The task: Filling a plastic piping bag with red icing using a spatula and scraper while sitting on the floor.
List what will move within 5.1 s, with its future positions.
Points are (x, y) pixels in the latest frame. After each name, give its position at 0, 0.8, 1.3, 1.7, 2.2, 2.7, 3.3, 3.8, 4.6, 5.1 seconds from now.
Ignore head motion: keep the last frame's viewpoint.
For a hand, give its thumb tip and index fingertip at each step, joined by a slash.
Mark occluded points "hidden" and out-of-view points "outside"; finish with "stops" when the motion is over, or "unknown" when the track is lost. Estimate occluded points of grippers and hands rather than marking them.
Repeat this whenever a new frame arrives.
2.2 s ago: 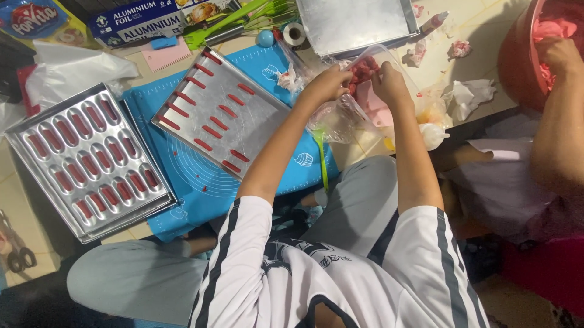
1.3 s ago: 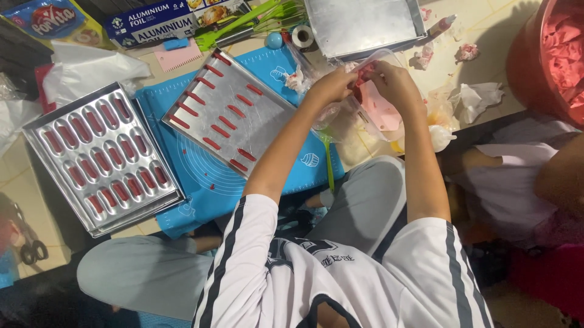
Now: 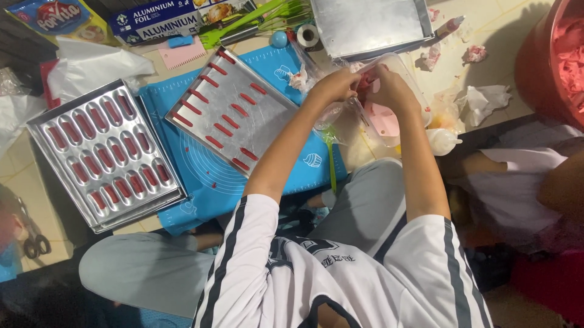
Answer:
clear plastic piping bag with red icing: (343, 111) (339, 109) (324, 102) (311, 110) (305, 133) (302, 131) (290, 126) (283, 129) (275, 141) (276, 135)
pink rectangular scraper: (372, 87) (376, 87) (412, 85) (334, 98) hidden hidden (390, 82) (367, 86) stops
left hand: (356, 96)/(352, 91) (353, 94)/(355, 89) (309, 112)/(309, 86) (292, 98)/(294, 96) (293, 128)/(306, 114) (290, 116)/(305, 118) (274, 135)/(285, 123) (269, 134)/(276, 125) (260, 142)/(257, 127) (244, 129)/(244, 119)
right hand: (366, 92)/(372, 78) (365, 92)/(371, 84) (394, 90)/(403, 80) (320, 108)/(328, 97) (283, 104)/(279, 100) (277, 95)/(278, 100) (411, 75)/(404, 69) (339, 115)/(342, 103) (287, 146)/(287, 131) (294, 135)/(294, 110)

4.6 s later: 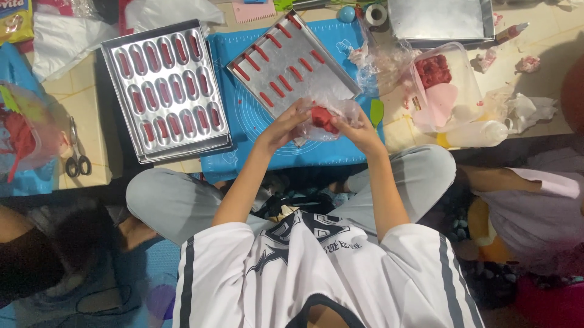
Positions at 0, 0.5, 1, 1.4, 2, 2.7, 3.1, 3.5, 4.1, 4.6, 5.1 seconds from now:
clear plastic piping bag with red icing: (324, 115) (331, 105) (338, 92) (328, 110) (300, 114) (309, 128) (304, 124) (298, 123) (294, 117) (307, 121) (302, 126)
left hand: (311, 111)/(306, 100) (305, 93)/(307, 82) (315, 93)/(314, 82) (299, 114)/(321, 116) (303, 109)/(301, 120) (314, 128)/(314, 136) (298, 113)/(304, 131) (298, 125)/(296, 130) (289, 113)/(279, 133) (302, 128)/(302, 140) (286, 117)/(291, 118)
right hand: (335, 121)/(338, 107) (348, 110)/(353, 86) (361, 79)/(358, 71) (336, 88)/(333, 78) (310, 166)/(299, 147) (283, 130)/(285, 109) (282, 107)/(286, 114) (287, 106)/(289, 120) (295, 90)/(284, 101) (300, 97)/(298, 112) (293, 98)/(295, 111)

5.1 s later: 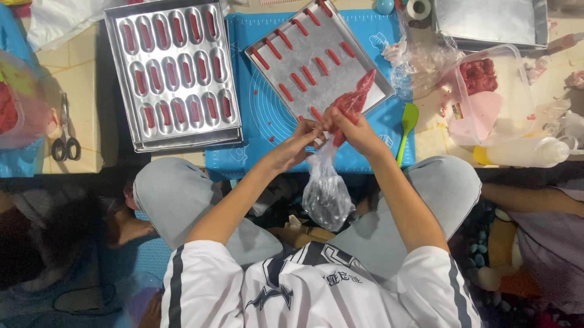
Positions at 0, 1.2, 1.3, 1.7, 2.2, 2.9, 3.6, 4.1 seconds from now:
clear plastic piping bag with red icing: (336, 138) (334, 147) (333, 147) (334, 147) (331, 153) (330, 152) (322, 136) (347, 133)
left hand: (318, 127)/(322, 127) (331, 153)/(334, 138) (329, 150)/(333, 138) (327, 151)/(332, 137) (331, 152)/(333, 159) (327, 141)/(317, 170) (326, 133)/(321, 151) (340, 155)/(334, 145)
right hand: (331, 107)/(330, 122) (362, 95)/(331, 115) (344, 101)/(327, 119) (347, 97)/(331, 119) (372, 91)/(349, 115) (359, 94)/(332, 108) (312, 128)/(306, 124) (359, 93)/(340, 123)

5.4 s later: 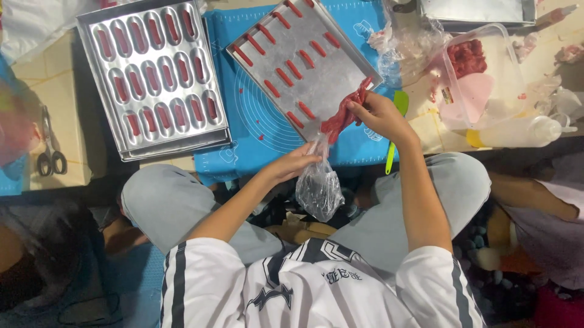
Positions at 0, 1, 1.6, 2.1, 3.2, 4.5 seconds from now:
clear plastic piping bag with red icing: (330, 135) (322, 139) (324, 143) (327, 142) (343, 139) (343, 149)
pink rectangular scraper: (452, 75) (485, 56) (488, 56) (471, 52) (351, 123) (358, 124)
left hand: (320, 158)/(321, 141) (311, 153)/(317, 143) (318, 160)/(316, 141) (320, 156)/(328, 152) (351, 152)/(342, 139) (344, 152)/(342, 164)
right hand: (349, 104)/(357, 113) (504, 54)/(515, 41) (503, 56)/(529, 41) (508, 42)/(507, 28) (357, 132)/(350, 124) (350, 136)/(348, 129)

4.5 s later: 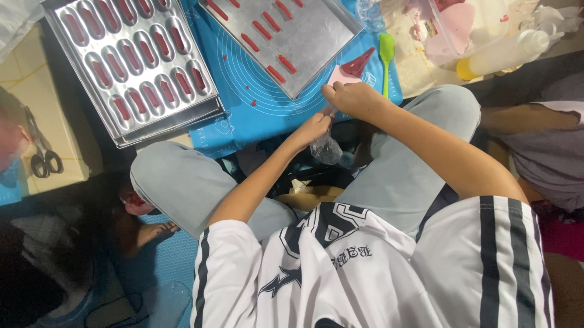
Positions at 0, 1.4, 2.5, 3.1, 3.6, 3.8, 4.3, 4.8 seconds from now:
clear plastic piping bag with red icing: (330, 113) (329, 119) (332, 54) (316, 46) (308, 51) stops
left hand: (332, 115)/(332, 128) (330, 130)/(335, 107) (261, 106)/(266, 88) (272, 109)/(276, 97) (277, 113)/(280, 100) stops
right hand: (336, 99)/(333, 91) (343, 81)/(318, 101) outside/(321, 25) (321, 52)/(326, 37) (307, 53)/(323, 48) stops

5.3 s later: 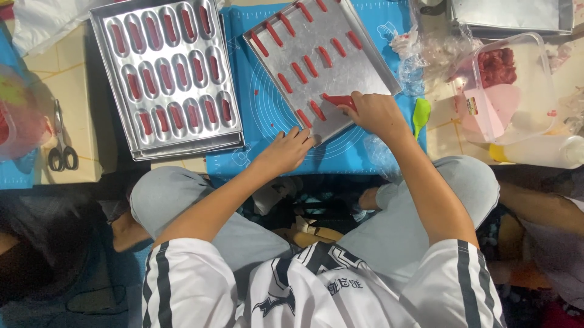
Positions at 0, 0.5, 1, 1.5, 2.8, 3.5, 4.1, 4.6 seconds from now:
clear plastic piping bag with red icing: (344, 101) (345, 103) (345, 104) (345, 106) (347, 110) (348, 112) stops
right hand: (343, 102)/(358, 104) (346, 105)/(358, 104) (348, 106)/(358, 104) (347, 107)/(358, 106) (348, 111)/(359, 112) (349, 113)/(360, 113) (349, 115)/(362, 119) (350, 117)/(364, 121)

